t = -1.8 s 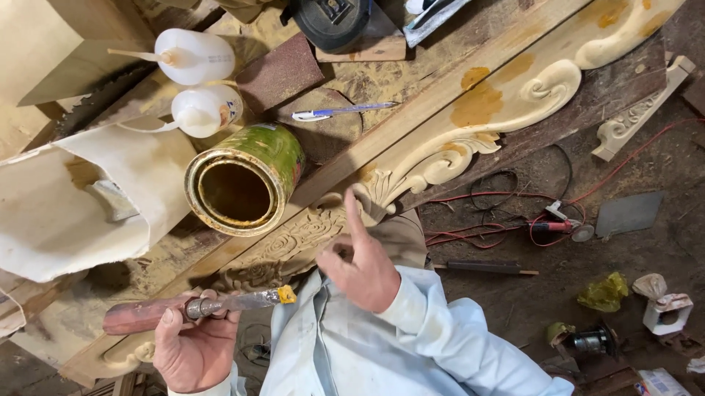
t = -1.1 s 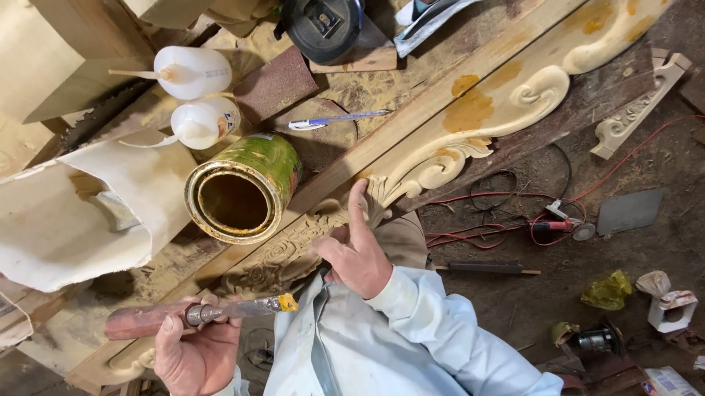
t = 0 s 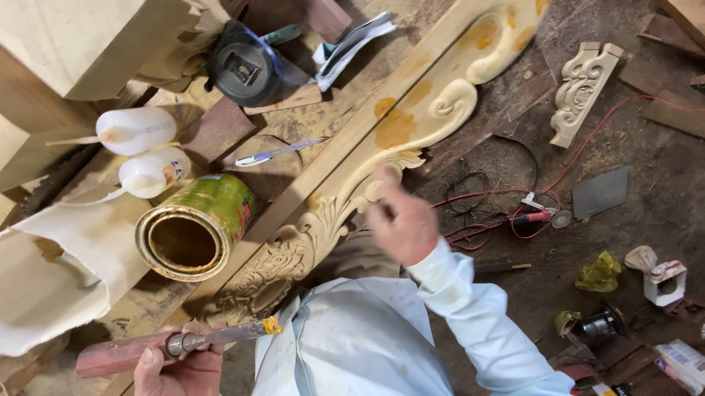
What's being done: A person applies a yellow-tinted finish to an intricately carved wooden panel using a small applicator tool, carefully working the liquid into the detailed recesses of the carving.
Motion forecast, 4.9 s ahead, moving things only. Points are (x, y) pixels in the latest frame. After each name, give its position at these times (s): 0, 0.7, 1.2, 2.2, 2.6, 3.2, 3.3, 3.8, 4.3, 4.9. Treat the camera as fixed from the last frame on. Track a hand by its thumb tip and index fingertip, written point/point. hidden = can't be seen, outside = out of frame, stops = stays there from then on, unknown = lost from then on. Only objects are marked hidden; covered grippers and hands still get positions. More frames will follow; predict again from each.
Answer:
wood-handled chisel with yellow putty on tip: (180, 344) (210, 333) (308, 276) (291, 278) stops
left hand: (154, 349)/(168, 333) (190, 335)/(202, 318) (287, 282)/(302, 274) (266, 283)/(281, 287) (263, 283)/(282, 289) (269, 278)/(288, 282) stops
right hand: (372, 204)/(373, 167) (412, 229)/(411, 200) (461, 229)/(450, 220) (439, 234)/(419, 191) (444, 184)/(457, 128) (443, 190)/(456, 135) (449, 184)/(462, 129) (449, 184)/(459, 132) (446, 194)/(441, 150) (491, 136)/(491, 87)

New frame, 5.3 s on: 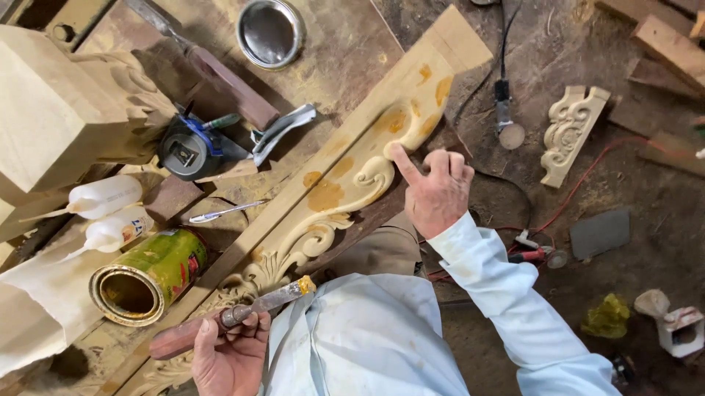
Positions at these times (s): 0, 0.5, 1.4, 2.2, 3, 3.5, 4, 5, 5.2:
wood-handled chisel with yellow putty on tip: (232, 317) (250, 300) (249, 293) (246, 288) (298, 283) (325, 286) (329, 283) (324, 285) (322, 289)
left hand: (208, 321)/(225, 320) (228, 305)/(243, 298) (229, 298)/(245, 293) (225, 293)/(239, 287) (278, 298)/(292, 286) (307, 300)/(316, 290) (311, 297)/(320, 287) (307, 299)/(316, 288) (305, 305)/(312, 294)
right hand: (424, 184)/(395, 147) (358, 277)/(332, 252) (430, 171)/(404, 137) (401, 203)/(378, 166) (459, 119)/(413, 105) (464, 109)/(412, 110) (444, 106)/(439, 113) (459, 60)/(407, 64) (486, 29)/(439, 29)

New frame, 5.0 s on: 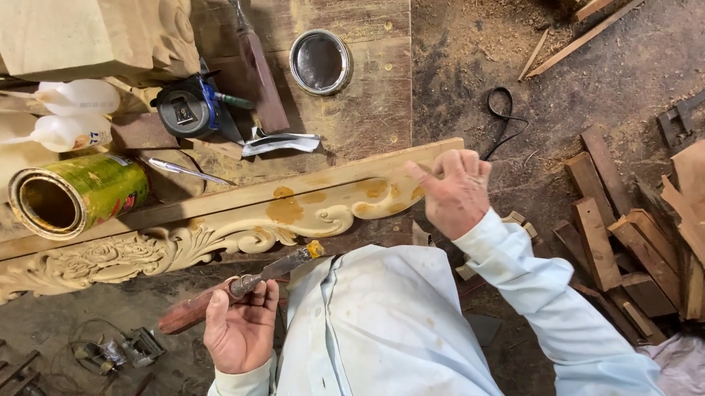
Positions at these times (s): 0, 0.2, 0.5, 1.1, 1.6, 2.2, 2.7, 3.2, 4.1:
right hand: (443, 180)/(406, 160) (471, 173)/(441, 153) (467, 193)/(436, 174) (447, 197)/(420, 169) (450, 213)/(422, 172) (444, 222)/(420, 192) (448, 221)/(421, 188) (435, 211)/(401, 177) (436, 188)/(392, 155)

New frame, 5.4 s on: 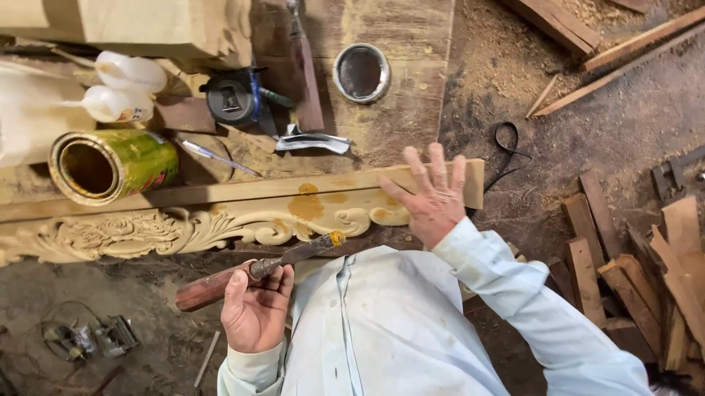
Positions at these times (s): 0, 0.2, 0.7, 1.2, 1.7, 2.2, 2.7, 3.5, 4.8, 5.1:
wood-handled chisel with yellow putty on tip: (260, 270) (260, 269) (247, 274) (243, 275) (241, 275) (235, 278) (234, 278) (211, 284) stops
left hand: (238, 274)/(251, 269) (239, 274)/(249, 268) (227, 279)/(239, 272) (223, 281)/(235, 275) (229, 278)/(236, 273) (221, 282)/(232, 274) (219, 284)/(230, 276) (194, 290)/(206, 286) stops
right hand: (425, 209)/(379, 175) (417, 205)/(373, 175) (401, 209)/(348, 180) (381, 195)/(317, 182) (342, 212)/(297, 227) (373, 196)/(327, 183) (374, 198)/(335, 185) (353, 197)/(280, 201) (328, 210)/(300, 191) (320, 215)/(293, 191)

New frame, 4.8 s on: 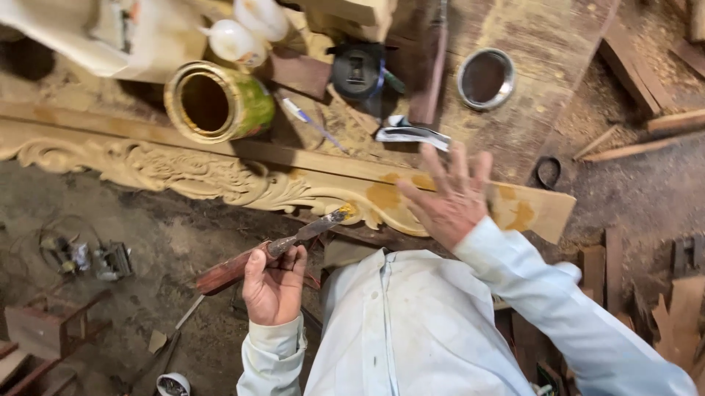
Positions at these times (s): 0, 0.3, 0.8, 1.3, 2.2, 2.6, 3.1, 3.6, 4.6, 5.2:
wood-handled chisel with yellow putty on tip: (274, 249) (271, 250) (262, 254) (166, 255) (226, 163) (225, 96) (211, 97) (123, 109) outside outside
left hand: (257, 253)/(268, 247) (255, 252)/(267, 248) (250, 258)/(257, 255) (150, 265)/(167, 253) (129, 176)/(138, 145) (128, 112)/(118, 88) (154, 125)/(115, 91) (93, 148)/(48, 112) (54, 145)/(44, 151) outside
right hand: (404, 203)/(396, 179) (393, 206)/(389, 177) (406, 211)/(397, 190) (418, 221)/(406, 204) (308, 149)/(290, 134) (271, 78)/(282, 71) (264, 84)/(276, 67) (316, 129)/(324, 94) (326, 134)/(331, 107) (331, 148)/(337, 130)

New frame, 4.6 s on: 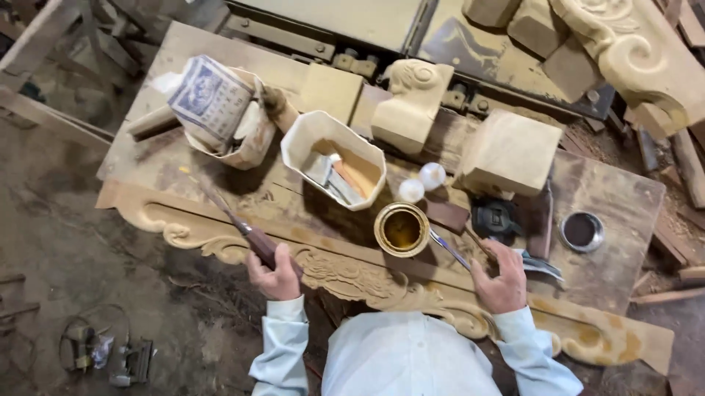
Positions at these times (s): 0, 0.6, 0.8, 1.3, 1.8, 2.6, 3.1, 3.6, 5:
wood-handled chisel with yellow putty on tip: (242, 228) (219, 168) (195, 154) (189, 149) (185, 143) (200, 150) (212, 154) stops
round metal can lid: (582, 231) (582, 231) (582, 231) (582, 231) (582, 231) (585, 234) (458, 284) (412, 226) (444, 240)
long chisel with dark wooden handle: (544, 215) (544, 215) (544, 215) (544, 215) (544, 215) (544, 215) (544, 215) (544, 215) (563, 194)
left hand: (280, 243)/(267, 246) (244, 171)/(238, 174) (234, 164)/(209, 162) (195, 159)/(199, 152) (182, 150)/(189, 157) (195, 161)/(167, 160) (442, 322)/(429, 275) (431, 254)/(409, 203) (472, 317)/(467, 278)
right hand: (471, 261)/(483, 243) (479, 272)/(488, 259) (487, 283)/(499, 270) (482, 297)/(493, 284) (504, 305)/(514, 293) (569, 242)/(627, 226) (468, 315)/(475, 254) (441, 249)/(451, 223) (548, 227)/(569, 214)

